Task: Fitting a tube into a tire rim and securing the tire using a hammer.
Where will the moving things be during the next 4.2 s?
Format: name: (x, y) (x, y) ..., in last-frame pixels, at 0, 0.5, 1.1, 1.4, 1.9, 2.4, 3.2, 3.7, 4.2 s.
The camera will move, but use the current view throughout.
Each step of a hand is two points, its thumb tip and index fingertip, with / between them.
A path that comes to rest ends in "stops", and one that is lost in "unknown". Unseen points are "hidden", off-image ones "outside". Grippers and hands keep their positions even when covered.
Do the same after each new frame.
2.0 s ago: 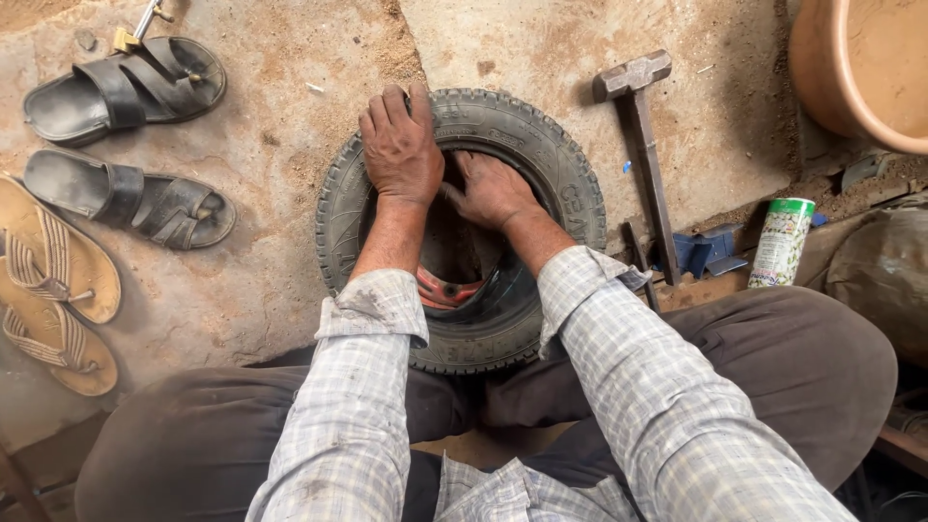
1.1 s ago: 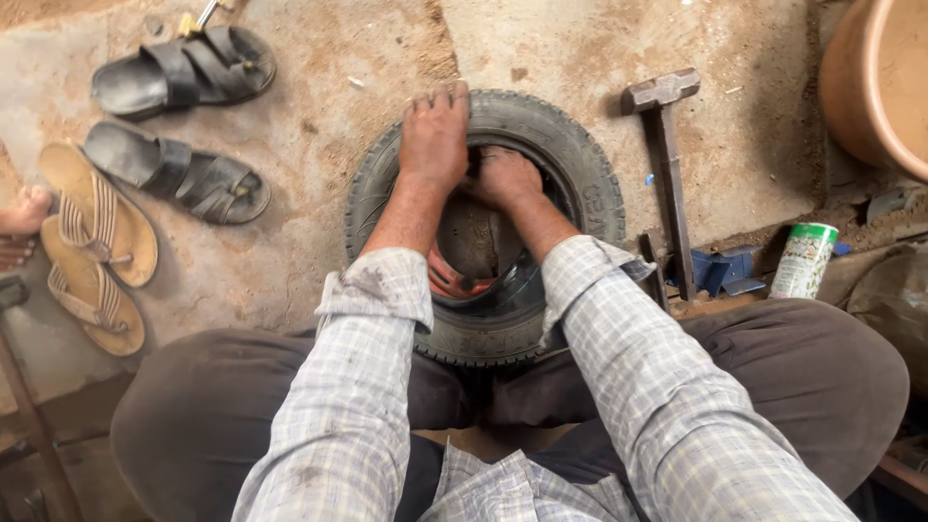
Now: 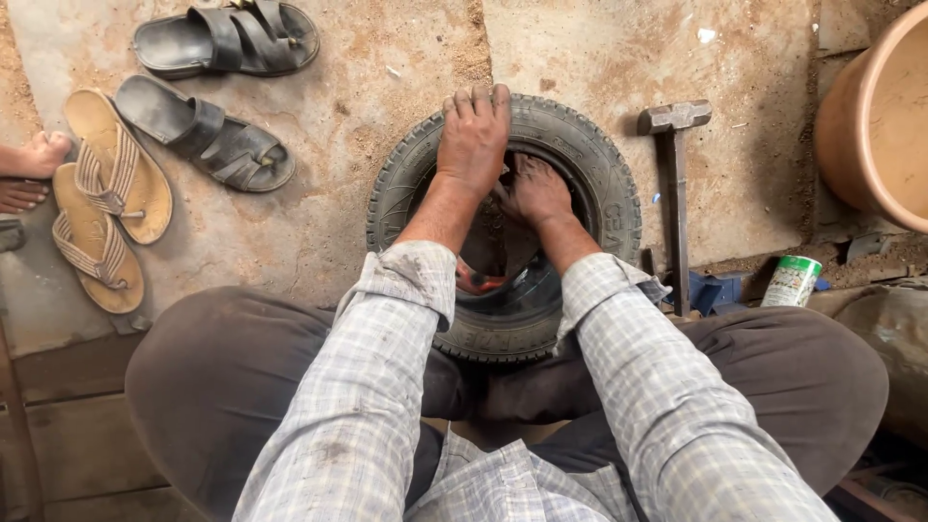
black rubber tire with inner tube: (503, 228) (503, 225) (504, 223) (514, 220) (530, 215) (508, 219) (538, 190) (544, 198) (549, 197)
orange metal wheel rim: (492, 231) (493, 227) (501, 221) (506, 219) (521, 215) (504, 217) (530, 193) (532, 200) (539, 200)
metal sledgehammer: (679, 186) (679, 186) (679, 186) (680, 167) (639, 82) hidden hidden hidden hidden
left hand: (480, 128)/(491, 82) (489, 121)/(495, 80) (488, 125)/(499, 74) (509, 137)/(512, 79) (502, 129)/(530, 79) (486, 125)/(509, 76) (540, 131)/(577, 40) (460, 162)/(433, 99) (459, 171)/(434, 102)
right hand: (488, 182)/(517, 158) (494, 182)/(511, 156) (605, 125)/(603, 142) (669, 192)/(690, 188) (638, 123)/(651, 113) (607, 107)/(604, 108) (523, 195)/(525, 185) (506, 149)/(487, 144) (516, 128)/(494, 133)

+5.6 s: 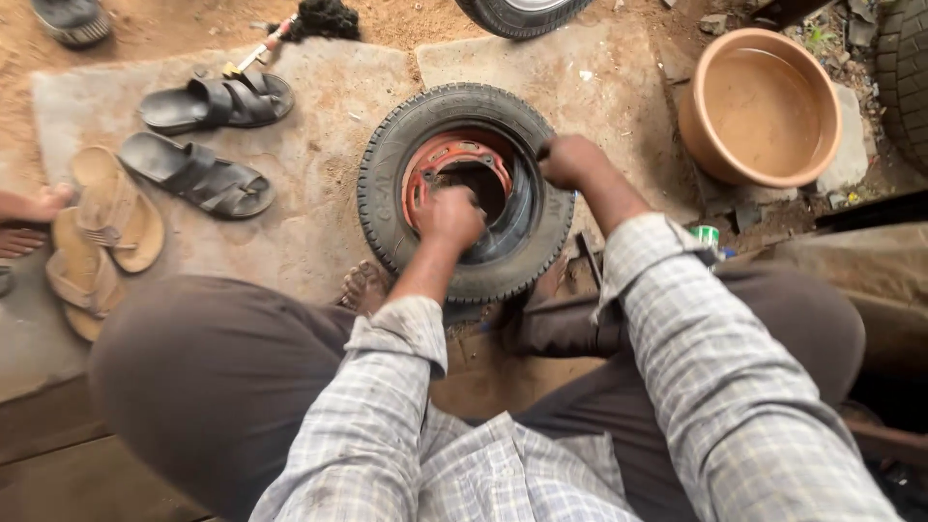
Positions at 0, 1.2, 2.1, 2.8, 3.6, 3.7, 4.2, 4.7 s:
black rubber tire with inner tube: (467, 193) (443, 187) (456, 194) (461, 180) (468, 166) (469, 166) (474, 163) (473, 154)
orange metal wheel rim: (458, 190) (440, 180) (449, 185) (459, 172) (478, 157) (477, 158) (478, 164) (475, 155)
left hand: (479, 214)/(474, 206) (543, 257)/(503, 230) (531, 262)/(507, 237) (469, 130)/(453, 125) (479, 91)/(483, 70) (480, 92)/(482, 68) (475, 107)/(489, 60) (468, 91)/(483, 52)
right hand: (544, 168)/(537, 158) (524, 188)/(496, 175) (519, 227)/(513, 201) (482, 165)/(490, 156) (467, 145)/(492, 118) (467, 144)/(492, 119) (467, 134)/(496, 118) (477, 126)/(491, 109)

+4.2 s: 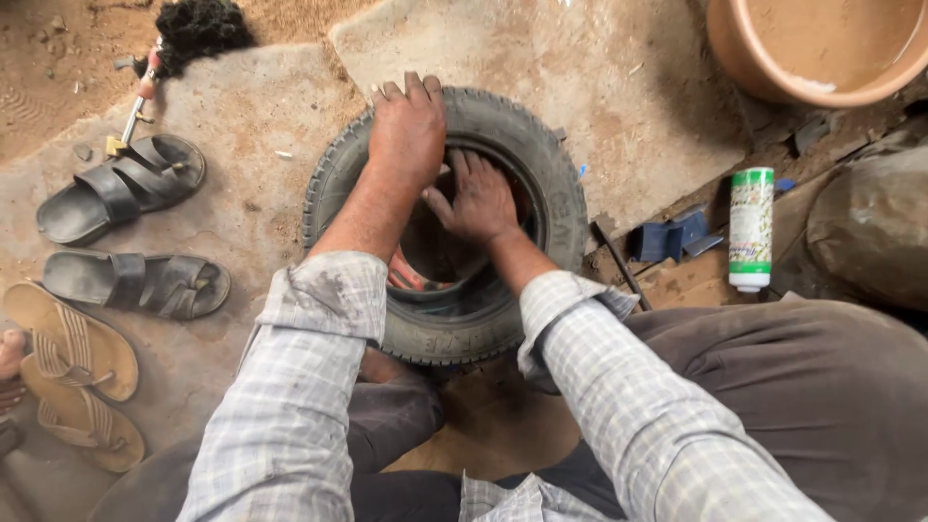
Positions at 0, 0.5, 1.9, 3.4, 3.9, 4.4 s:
black rubber tire with inner tube: (444, 226) (439, 215) (439, 220) (441, 215) (452, 227) (461, 238)
orange metal wheel rim: (450, 225) (441, 222) (446, 227) (444, 223) (448, 234) (450, 246)
left hand: (422, 147)/(419, 78) (405, 128)/(406, 71) (407, 122)/(404, 72) (396, 123)/(396, 70) unknown
right hand: (423, 195)/(455, 150) (431, 185)/(444, 147) (431, 180)/(448, 157) (418, 183)/(440, 155) (429, 188)/(436, 163) (409, 205)/(427, 170)

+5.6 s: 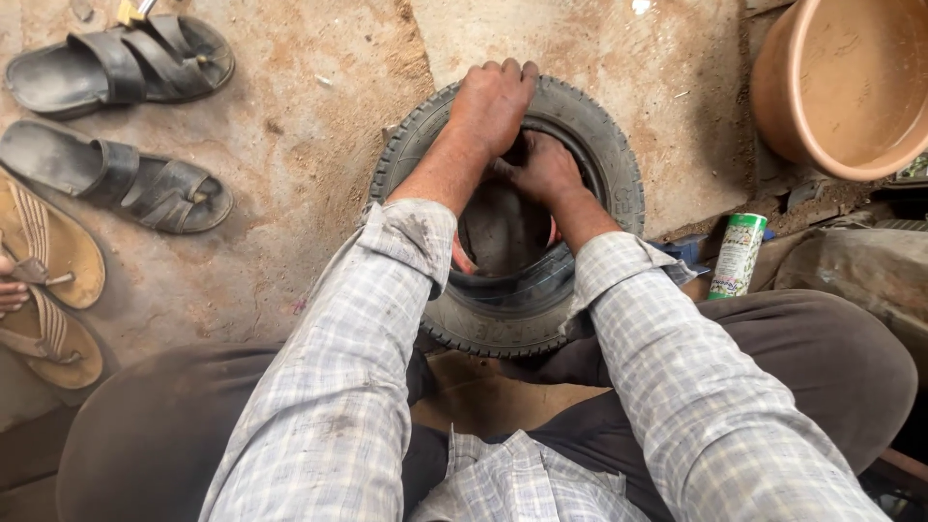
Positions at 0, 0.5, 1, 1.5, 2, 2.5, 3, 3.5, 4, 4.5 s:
right hand: (489, 167)/(514, 143) (494, 170)/(511, 149) (501, 166)/(512, 146) (501, 174)/(517, 147) (515, 170)/(513, 149) (522, 167)/(514, 149) (510, 170)/(526, 139) (489, 198)/(528, 149) (483, 195)/(530, 134) (480, 192)/(525, 128)

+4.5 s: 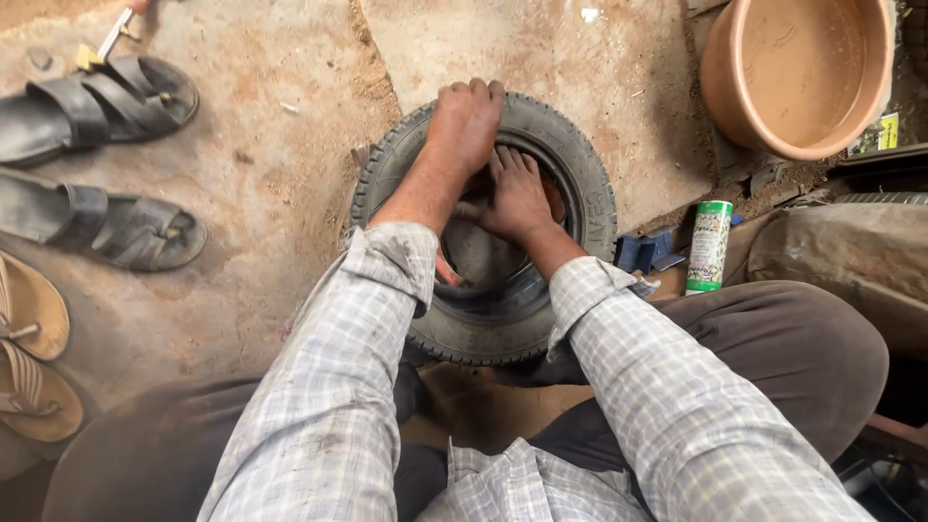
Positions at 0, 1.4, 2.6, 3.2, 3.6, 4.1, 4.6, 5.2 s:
black rubber tire with inner tube: (483, 228) (491, 222) (472, 206) (467, 207) (449, 218) (445, 245) (440, 247) (437, 243)
orange metal wheel rim: (493, 225) (498, 220) (463, 199) (460, 198) (448, 215) (445, 238) (440, 243) (434, 237)
left hand: (480, 120)/(485, 88) (486, 133)/(500, 67) (405, 144)/(418, 65) (412, 141)/(427, 57) (502, 313)/(492, 295) (498, 346)/(479, 300) (510, 376)/(477, 319) (505, 358)/(462, 283)
right hand: (456, 210)/(492, 144) (472, 197)/(499, 154) (508, 188)/(514, 166) (504, 180)/(506, 164) (535, 240)/(525, 234) (535, 276)/(523, 266) (525, 272)/(512, 259) (518, 298)/(498, 261)

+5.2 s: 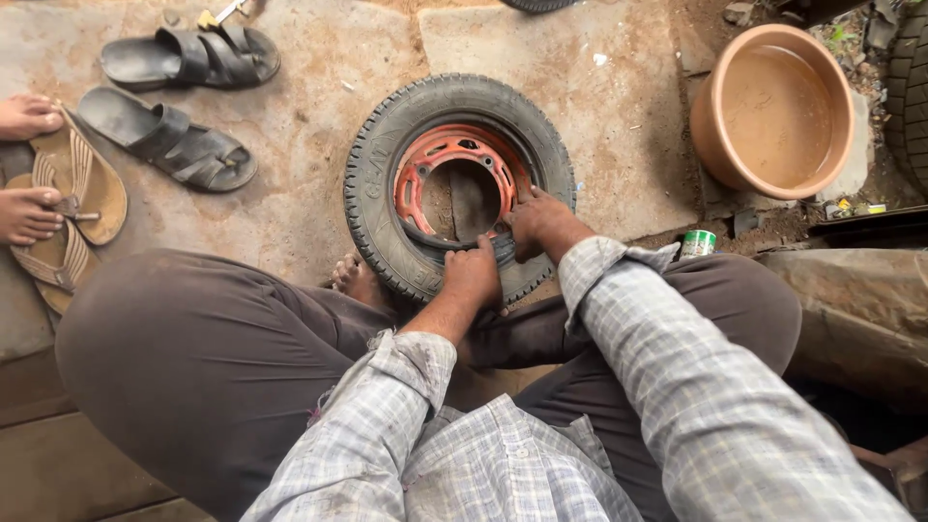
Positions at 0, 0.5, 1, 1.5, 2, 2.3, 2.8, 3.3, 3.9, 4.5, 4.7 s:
left hand: (502, 306)/(475, 234) (502, 311)/(488, 270) (506, 311)/(488, 283) (501, 304)/(480, 270) (428, 299)/(448, 251) (428, 300)/(443, 254) (429, 303)/(437, 272) (433, 301)/(440, 275) (397, 308)/(423, 248) (417, 318)/(420, 274) (419, 319)/(429, 270)
right hand: (522, 251)/(509, 221) (535, 281)/(517, 243) (517, 282)/(498, 254) (514, 292)/(489, 268) (497, 289)/(496, 262) (492, 296)/(497, 264) (483, 294)/(489, 264) (474, 300)/(473, 271) (447, 292)/(447, 269) (444, 301)/(445, 282) (445, 296)/(451, 283)

